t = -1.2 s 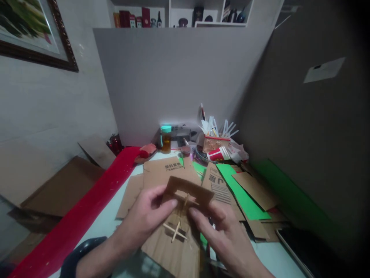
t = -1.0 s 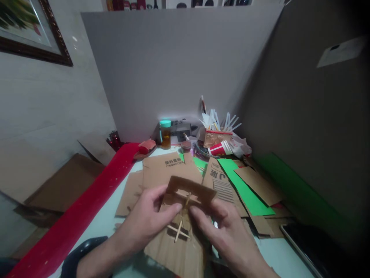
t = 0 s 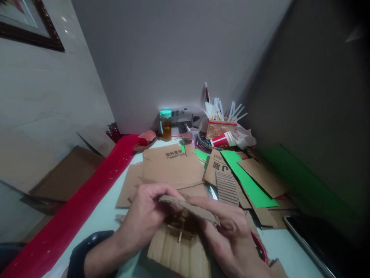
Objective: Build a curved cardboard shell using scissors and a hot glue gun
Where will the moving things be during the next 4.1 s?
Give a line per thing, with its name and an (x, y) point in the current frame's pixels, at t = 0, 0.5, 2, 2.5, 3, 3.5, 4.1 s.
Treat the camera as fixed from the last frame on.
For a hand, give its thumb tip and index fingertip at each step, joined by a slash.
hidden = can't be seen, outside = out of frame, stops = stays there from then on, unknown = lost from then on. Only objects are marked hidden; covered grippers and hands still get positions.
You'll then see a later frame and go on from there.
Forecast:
curved cardboard piece with stick windows: (183, 225) (180, 217) (184, 209) (189, 200) (195, 207) (194, 215) (185, 192)
left hand: (182, 205)/(184, 210) (185, 200)/(189, 193) (184, 192)/(192, 186) (184, 194)/(188, 185) (157, 175)/(189, 171) (186, 225)/(185, 166) (180, 203)/(182, 166)
right hand: (199, 213)/(182, 212) (193, 203)/(186, 203) (202, 195)/(187, 190) (210, 205)/(193, 189) (217, 204)/(202, 186) (218, 206)/(201, 186) (192, 206)/(193, 171)

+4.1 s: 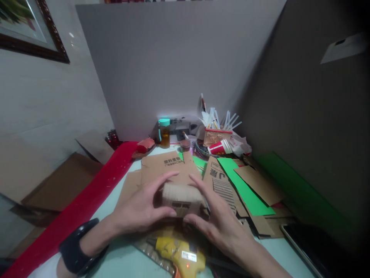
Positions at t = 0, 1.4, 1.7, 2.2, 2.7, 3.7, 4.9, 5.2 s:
curved cardboard piece with stick windows: (183, 199) (177, 200) (177, 198) (179, 199) (179, 204) (180, 205) (198, 182) (200, 179)
creased cardboard cutout with pointed ends: (151, 238) (151, 238) (151, 238) (151, 238) (151, 238) (151, 238) (152, 230) (151, 226)
left hand: (177, 211)/(179, 173) (172, 212)/(177, 180) (172, 212)/(177, 181) (172, 213)/(179, 183) (172, 216)/(182, 189) (96, 159)/(107, 140) (153, 199)/(154, 192) (154, 200)/(147, 200)
right hand: (189, 214)/(190, 178) (183, 214)/(182, 191) (184, 207)/(181, 190) (185, 211)/(181, 192) (188, 214)/(183, 196) (187, 212)/(184, 197) (202, 187)/(200, 177) (206, 185)/(202, 176)

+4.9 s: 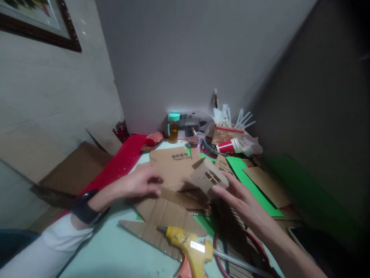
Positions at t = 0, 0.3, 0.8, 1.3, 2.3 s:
curved cardboard piece with stick windows: (208, 178) (211, 176) (214, 173) (212, 176) (202, 180)
creased cardboard cutout with pointed ends: (162, 219) (161, 215) (165, 199) (171, 188) (173, 159)
left hand: (163, 191)/(163, 184) (164, 192)/(157, 191) (159, 170)/(153, 175) (157, 161)/(158, 166) (156, 147)/(150, 151)
right hand: (213, 184)/(210, 174) (218, 182)/(212, 174) (220, 181)/(218, 167) (216, 183)/(218, 171) (205, 189)/(208, 168)

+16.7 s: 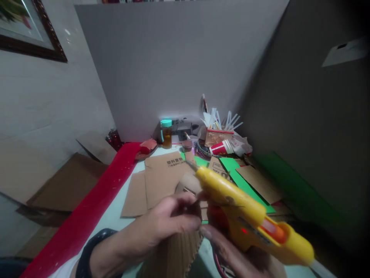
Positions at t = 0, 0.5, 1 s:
creased cardboard cutout with pointed ends: (176, 251) (181, 268) (198, 253)
yellow hot glue gun: hidden (256, 213) (281, 201)
left hand: (204, 222)/(204, 207) (207, 239)/(209, 216) (202, 264)/(210, 214)

